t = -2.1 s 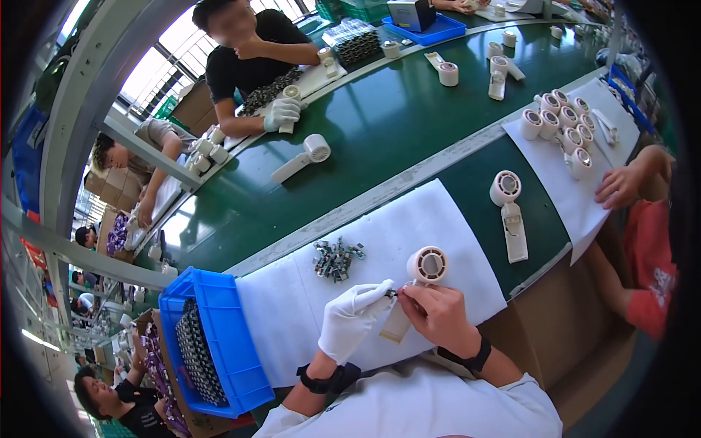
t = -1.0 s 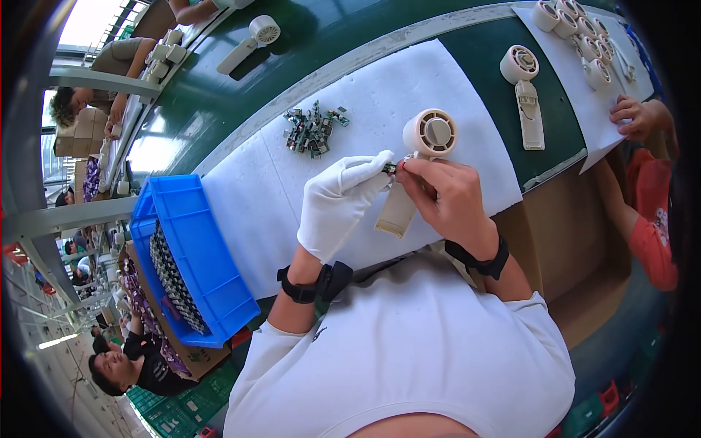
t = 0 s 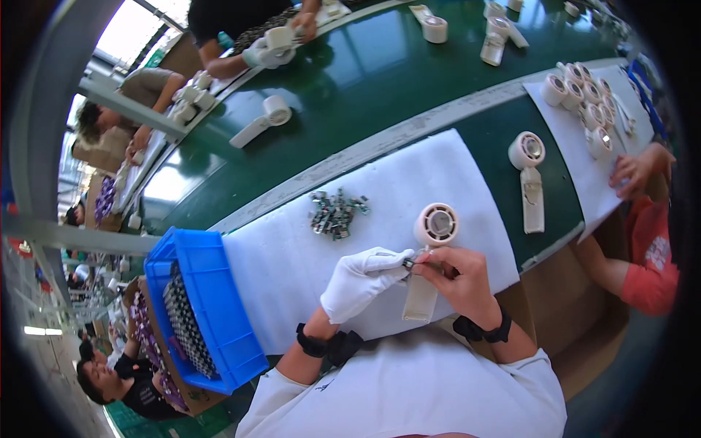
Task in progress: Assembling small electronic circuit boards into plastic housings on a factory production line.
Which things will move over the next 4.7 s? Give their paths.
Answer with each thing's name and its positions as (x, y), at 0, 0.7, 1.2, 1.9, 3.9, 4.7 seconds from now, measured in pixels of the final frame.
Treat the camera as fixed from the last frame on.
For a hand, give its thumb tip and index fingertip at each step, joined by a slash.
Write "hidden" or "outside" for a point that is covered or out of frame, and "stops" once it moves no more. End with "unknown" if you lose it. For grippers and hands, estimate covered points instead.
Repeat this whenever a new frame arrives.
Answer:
small green circuit board: (407, 264) (420, 255) (428, 259) (422, 253) (414, 248) (416, 248)
left hand: (399, 275)/(407, 258) (413, 266)/(419, 243) (418, 272)/(425, 250) (409, 264)/(416, 242) (406, 264)/(409, 240) (405, 262)/(410, 242)
right hand: (417, 269)/(421, 261) (440, 262)/(436, 253) (450, 252)/(447, 243) (437, 259)/(429, 247) (428, 260)/(428, 251) (422, 258)/(423, 252)

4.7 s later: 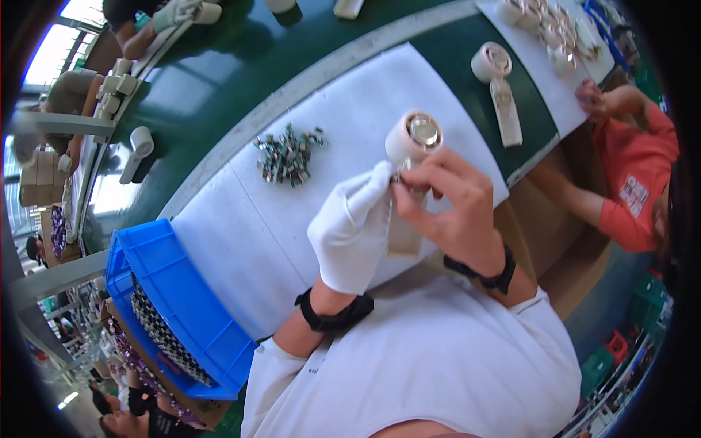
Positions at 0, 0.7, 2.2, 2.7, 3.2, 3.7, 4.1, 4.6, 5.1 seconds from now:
white handheld fan housing: (411, 175) (383, 178) (297, 174) (164, 149) stops
white handheld fan housing: (349, 8) (349, 8) (349, 8) (349, 8) (346, 8) (424, 162) (424, 167) (419, 166) (418, 169)
small green circuit board: (394, 177) (365, 177) (280, 170) (160, 130) stops
small green circuit board: hidden hidden hidden hidden hidden (261, 142) (327, 162) (357, 186) (359, 190)
left hand: (384, 196)/(388, 171) (387, 178)/(382, 151) (318, 164)/(299, 139) (290, 153)/(277, 143) (295, 166)/(290, 150) (268, 155)/(260, 135) (318, 180)/(325, 157) (355, 194)/(357, 175) (361, 195)/(366, 175)
right hand: (405, 187)/(406, 180) (396, 166)/(403, 145) (397, 99)/(390, 59) (274, 18)/outside (309, 4)/outside (389, 151)/(368, 115) (396, 204)/(380, 193) (389, 191)/(380, 183) (382, 176)/(379, 166)

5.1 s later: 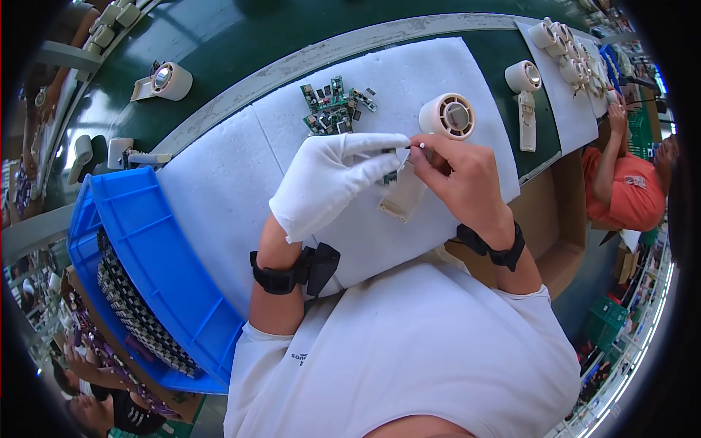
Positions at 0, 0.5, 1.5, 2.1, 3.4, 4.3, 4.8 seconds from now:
white handheld fan housing: (427, 151) (430, 168) (427, 168) (434, 162) (429, 160) (444, 161) (448, 163)
small green circuit board: (394, 164) (400, 150) (404, 162) (411, 154) (413, 138) (430, 146) (439, 152)
left hand: (399, 171)/(402, 150) (392, 164)/(398, 134) (398, 171)/(402, 152) (405, 162)/(407, 145) (400, 149)/(405, 125) (405, 155)/(415, 135) (412, 144)/(418, 124)
right hand: (416, 154)/(414, 144) (419, 156)/(422, 154) (417, 168)/(416, 160) (432, 160)/(428, 146) (434, 149)/(432, 138) (440, 149)/(439, 141) (424, 138)/(424, 136)

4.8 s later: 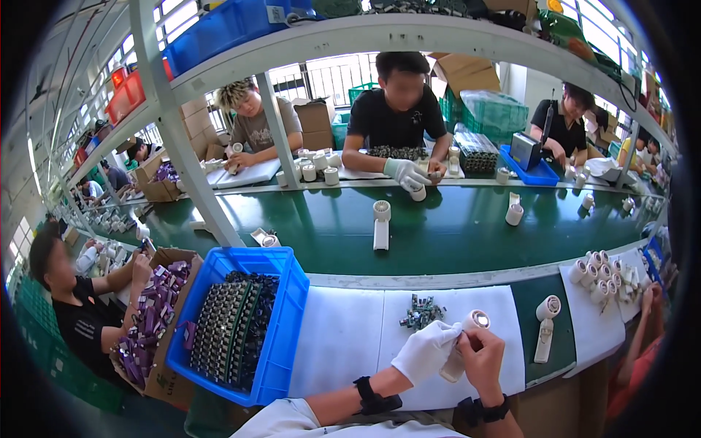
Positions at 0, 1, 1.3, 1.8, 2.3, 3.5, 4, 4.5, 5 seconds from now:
white handheld fan housing: (466, 343) (461, 244) (410, 249) stops
white handheld fan housing: (514, 210) (514, 210) (501, 214) (581, 267) hidden hidden hidden hidden hidden
white handheld fan housing: hidden hidden hidden (498, 209) (490, 206) (478, 340) stops
small green circuit board: (461, 334) (459, 234) (405, 241) stops
small green circuit board: hidden hidden hidden (400, 321) (388, 336) (445, 334) (459, 333) (463, 334) (467, 337)
left hand: (453, 339)/(461, 329) (414, 324)/(414, 308) (414, 326)/(415, 314) (398, 327)/(404, 313) (388, 344)/(392, 315) (442, 340)/(447, 325) (456, 336)/(459, 328) (461, 339)/(465, 327) (461, 344)/(468, 333)
right hand: (461, 337)/(462, 338) (469, 237)/(482, 229) (492, 217)/(501, 206) (578, 273)/(584, 265) (480, 208)/(494, 196) (473, 359)/(468, 347) (462, 353)/(464, 348) (467, 350)/(468, 345) (474, 344)/(479, 351)

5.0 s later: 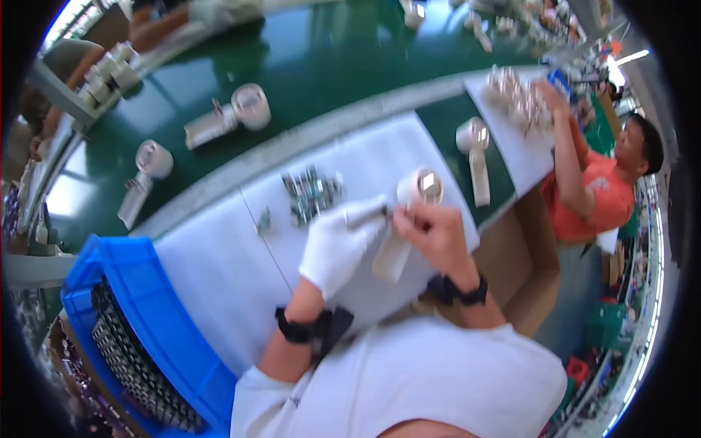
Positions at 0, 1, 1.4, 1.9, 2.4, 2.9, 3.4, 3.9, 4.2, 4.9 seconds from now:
white handheld fan housing: (407, 219) (415, 219) (412, 219) (411, 217) (413, 217) (412, 215) (419, 212) (417, 212) (415, 211) (388, 211)
small green circuit board: (383, 211) (395, 221) (389, 216) (387, 217) (390, 217) (391, 215) (400, 213) (402, 207) (393, 209) (377, 211)
left hand: (379, 224)/(381, 204) (389, 232)/(391, 217) (384, 228)/(383, 204) (386, 226)/(365, 180) (385, 228)/(384, 208) (385, 226)/(387, 210) (387, 229)/(390, 208) (388, 227)/(396, 208) (385, 228)/(398, 208) (374, 222)/(371, 197)
right hand: (398, 218)/(408, 224) (402, 229)/(403, 223) (402, 229)/(400, 219) (402, 231)/(398, 221) (407, 226)/(408, 221) (404, 224)/(405, 217) (407, 221)/(409, 215) (400, 224)/(404, 217) (418, 203)/(415, 193) (398, 139)/(392, 124)

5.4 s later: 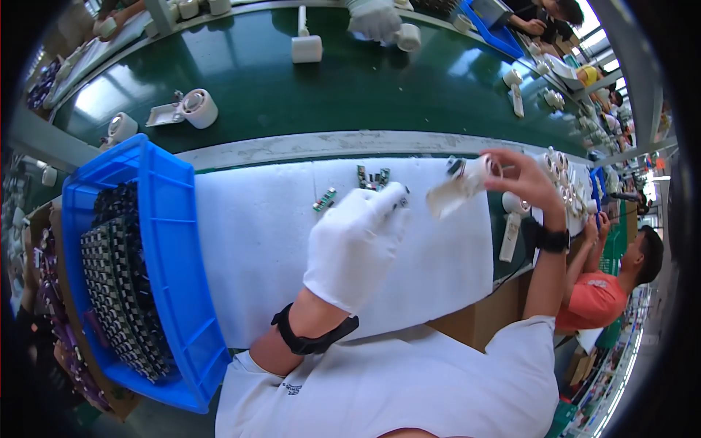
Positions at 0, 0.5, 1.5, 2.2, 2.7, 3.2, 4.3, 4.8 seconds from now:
white handheld fan housing: (464, 183) (376, 61) stops
white handheld fan housing: (513, 222) (513, 222) (528, 228) (440, 256) stops
small green circuit board: (453, 166) (397, 30) hidden hidden hidden hidden hidden hidden
small green circuit board: (325, 199) (315, 205) (403, 239) (416, 277) (417, 260) (417, 249) stops
left hand: (404, 222)/(403, 196) (322, 213)/(321, 194) (390, 242)/(404, 220) (392, 276)/(419, 264) (407, 272)/(416, 248) (405, 256)/(412, 236) (405, 262)/(413, 246) (409, 259)/(415, 243)
right hand: (487, 183)/(481, 156) (441, 67)/(446, 57) (529, 217)/(553, 184) (426, 275)/(426, 257) (425, 262)/(428, 252) (427, 264)/(428, 258) (426, 268)/(430, 259) (442, 285)/(445, 278)

